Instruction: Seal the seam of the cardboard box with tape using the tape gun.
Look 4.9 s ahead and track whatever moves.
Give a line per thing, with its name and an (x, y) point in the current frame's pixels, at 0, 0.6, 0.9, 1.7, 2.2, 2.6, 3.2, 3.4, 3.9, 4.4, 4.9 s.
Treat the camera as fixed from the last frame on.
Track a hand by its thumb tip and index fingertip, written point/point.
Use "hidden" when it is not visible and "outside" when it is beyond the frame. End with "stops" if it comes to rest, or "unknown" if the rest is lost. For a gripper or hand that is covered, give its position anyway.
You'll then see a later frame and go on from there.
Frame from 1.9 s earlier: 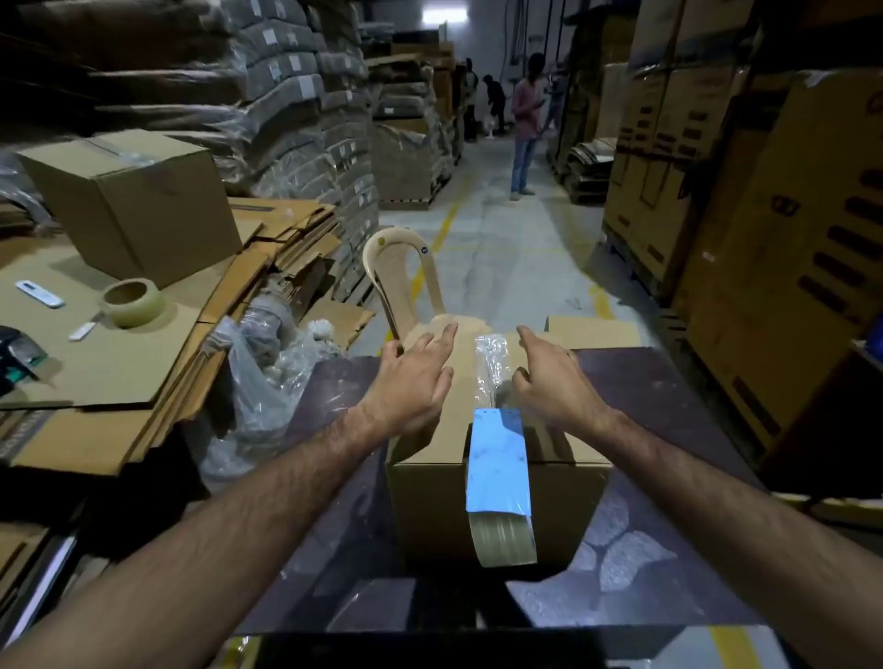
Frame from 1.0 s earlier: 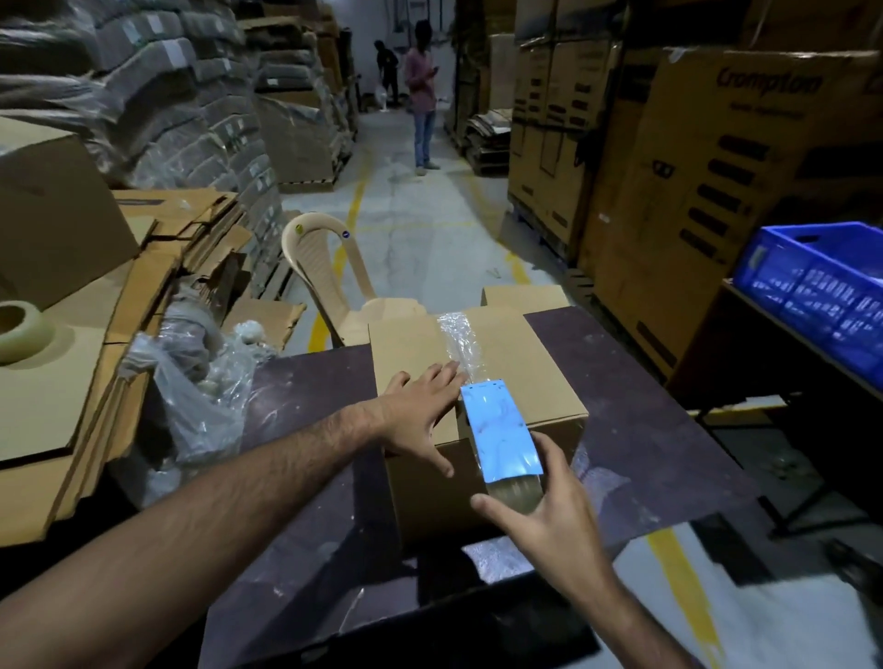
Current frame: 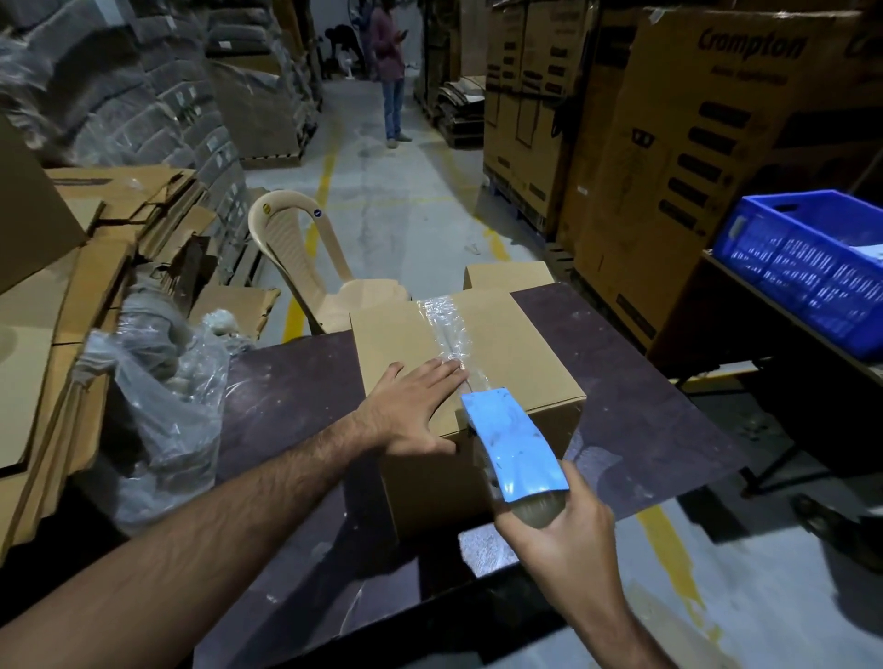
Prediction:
blue tape gun with clear tape roll: (515, 452) (525, 507) (508, 481) (528, 541) (513, 523) (502, 497) (506, 513) (509, 512) (542, 471) (618, 464) (606, 445)
brown cardboard box: (462, 403) (462, 405) (454, 394) (453, 391) (458, 394) (460, 394) (459, 395) (458, 394) (459, 392) (464, 384) (464, 384)
left hand: (459, 444)/(466, 364) (464, 448)/(488, 378) (450, 430)/(483, 371) (449, 426)/(479, 369) (447, 387)/(464, 367) (452, 387)/(465, 366) (450, 387)/(466, 368) (448, 385)/(464, 364) (467, 402)/(477, 374) (591, 460)/(610, 455) (586, 458)/(603, 444)
right hand: (502, 522)/(525, 490) (505, 579)/(535, 532) (494, 553)/(520, 518) (500, 611)/(552, 539) (491, 563)/(522, 508) (479, 519)/(504, 472) (484, 464)/(505, 449) (495, 468)/(515, 448) (510, 485)/(543, 434) (603, 529)/(629, 474) (612, 500)/(601, 454)

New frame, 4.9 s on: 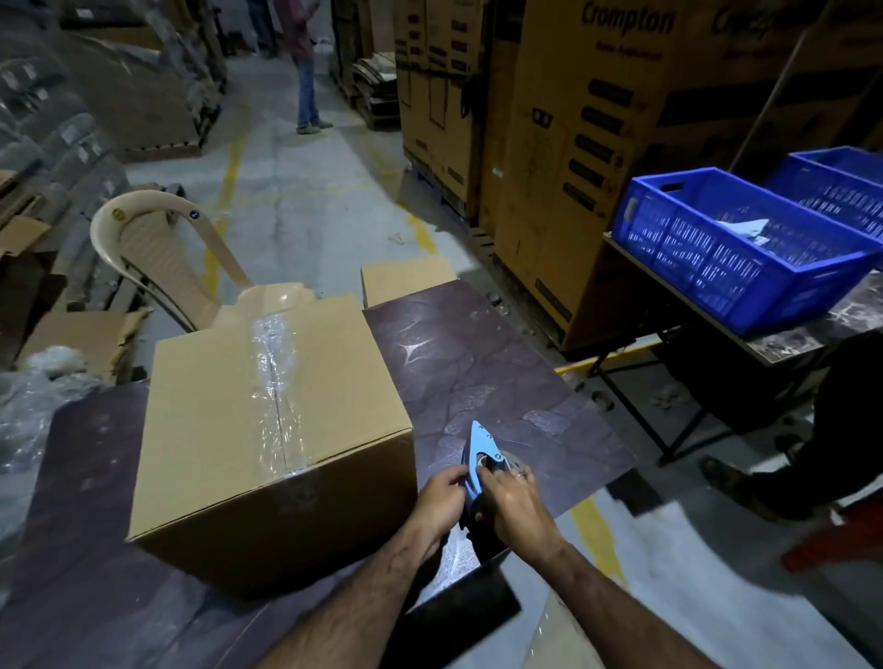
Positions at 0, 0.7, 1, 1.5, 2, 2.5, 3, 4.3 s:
blue tape gun with clear tape roll: (487, 470) (478, 476) (461, 472) stops
left hand: (461, 493)/(481, 472) (455, 493)/(471, 501) (437, 491)/(448, 490) (251, 446)/(258, 402) (222, 427)/(218, 380) (221, 426)/(217, 379) (223, 427)/(219, 380) (212, 429)/(212, 383)
right hand: (492, 534)/(482, 482) (492, 497)/(481, 488) (487, 423)/(478, 428) (296, 446)/(294, 449) (262, 480)/(270, 439) (259, 449)/(275, 433) (244, 465)/(280, 427) (249, 420)/(279, 392)

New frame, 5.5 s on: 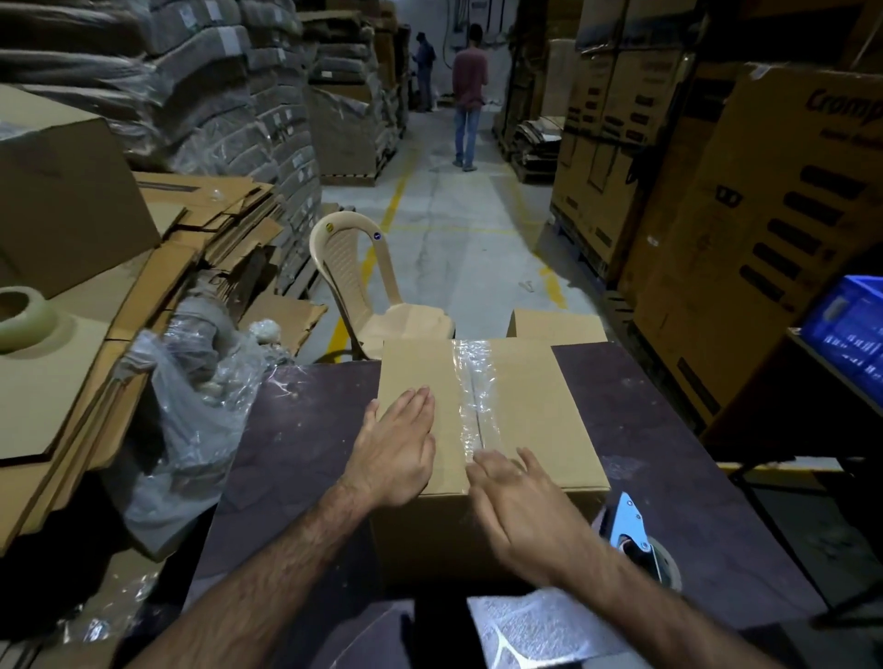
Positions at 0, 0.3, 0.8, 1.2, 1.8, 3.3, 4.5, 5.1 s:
left hand: (433, 428)/(432, 385) (431, 428)/(430, 385) (431, 427)/(431, 385) (431, 426)/(431, 384) (432, 430)/(431, 389) (467, 440)/(478, 414) (446, 450)/(470, 450) (478, 483)/(469, 446)
right hand: (474, 483)/(469, 471) (463, 490)/(459, 464) (474, 501)/(466, 464) (465, 506)/(469, 488) (466, 445)/(466, 426) (501, 439)/(493, 434) (520, 463)/(492, 460) (497, 504)/(494, 463)

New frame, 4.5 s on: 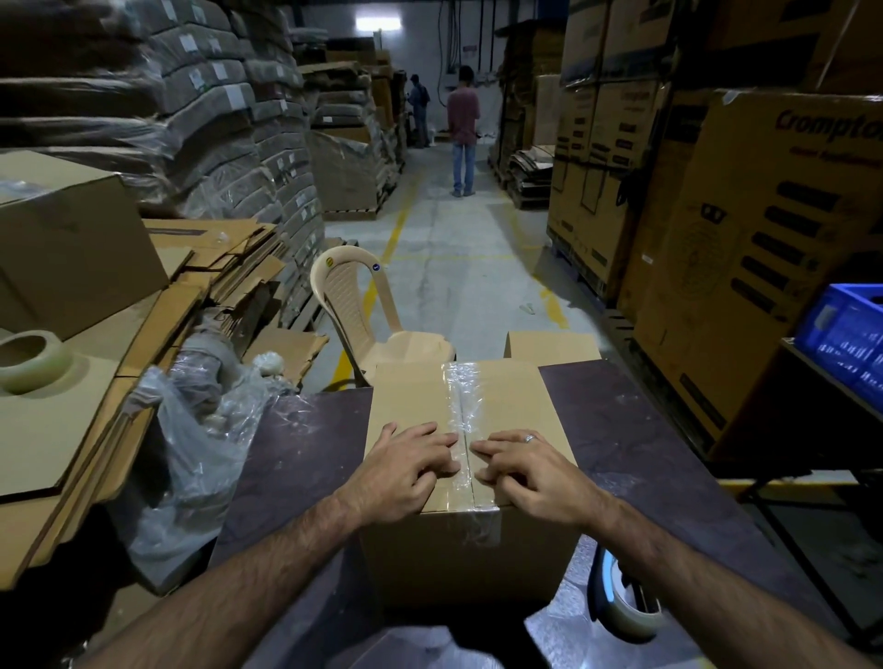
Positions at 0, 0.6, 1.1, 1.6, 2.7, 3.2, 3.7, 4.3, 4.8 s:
left hand: (431, 468)/(455, 467) (461, 498)/(454, 463) (458, 529)/(457, 460) (436, 537)/(458, 450) (434, 533)/(453, 443) (463, 529)/(457, 444) (450, 536)/(454, 455) (459, 521)/(455, 458) (437, 538)/(453, 460)
right hand: (501, 477)/(476, 476) (478, 517)/(478, 478) (477, 554)/(476, 480) (489, 556)/(479, 476) (445, 516)/(484, 482) (487, 502)/(478, 477) (477, 537)/(490, 485) (473, 517)/(489, 481) (466, 517)/(491, 488)

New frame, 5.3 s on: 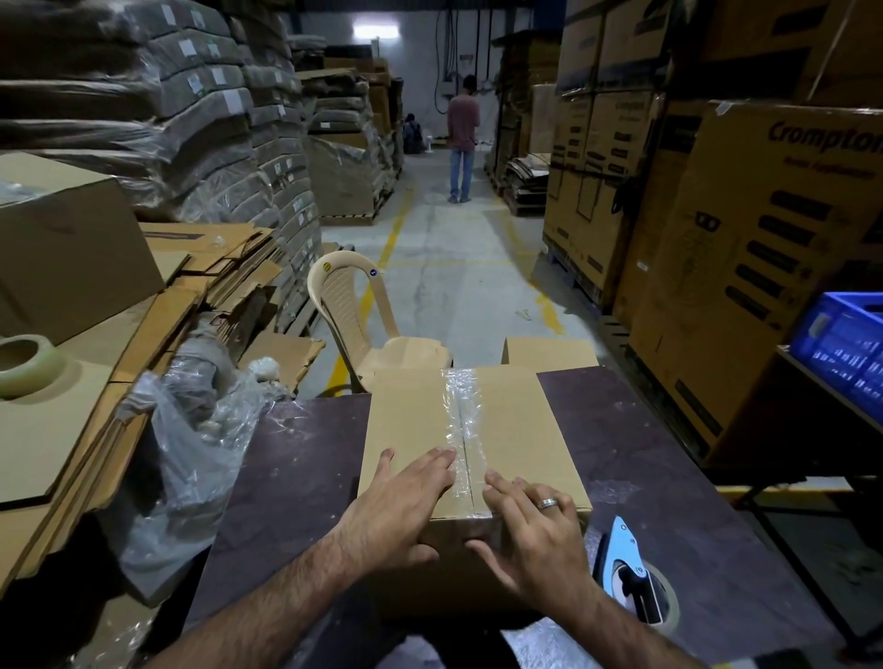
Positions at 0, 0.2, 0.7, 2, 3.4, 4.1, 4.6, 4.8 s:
right hand: (470, 541)/(488, 495) (473, 532)/(488, 496) (452, 533)/(489, 495) (467, 516)/(481, 476) (487, 535)/(508, 496) (448, 520)/(505, 508) (474, 564)/(500, 497) (491, 548)/(501, 500)

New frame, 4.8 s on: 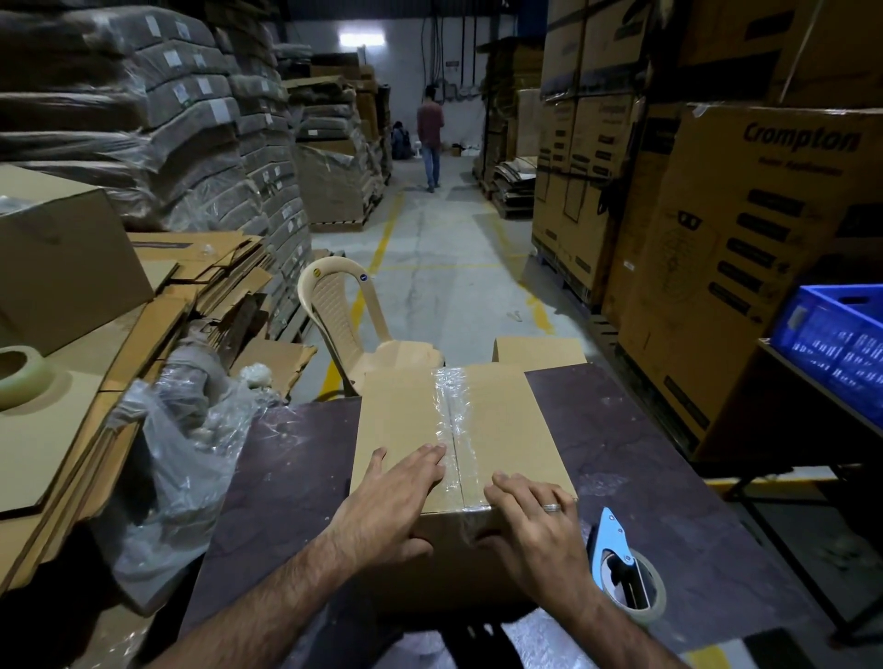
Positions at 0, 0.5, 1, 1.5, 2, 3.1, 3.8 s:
left hand: (435, 542)/(445, 458) (438, 540)/(442, 461) (445, 530)/(445, 458) (451, 520)/(443, 460) (446, 528)/(445, 461) (426, 542)/(445, 459) (452, 518)/(436, 478)
right hand: (480, 539)/(488, 492) (473, 525)/(486, 490) (468, 524)/(485, 491) (468, 514)/(485, 492) (464, 515)/(486, 490) (458, 508)/(486, 498) (481, 508)/(483, 490)

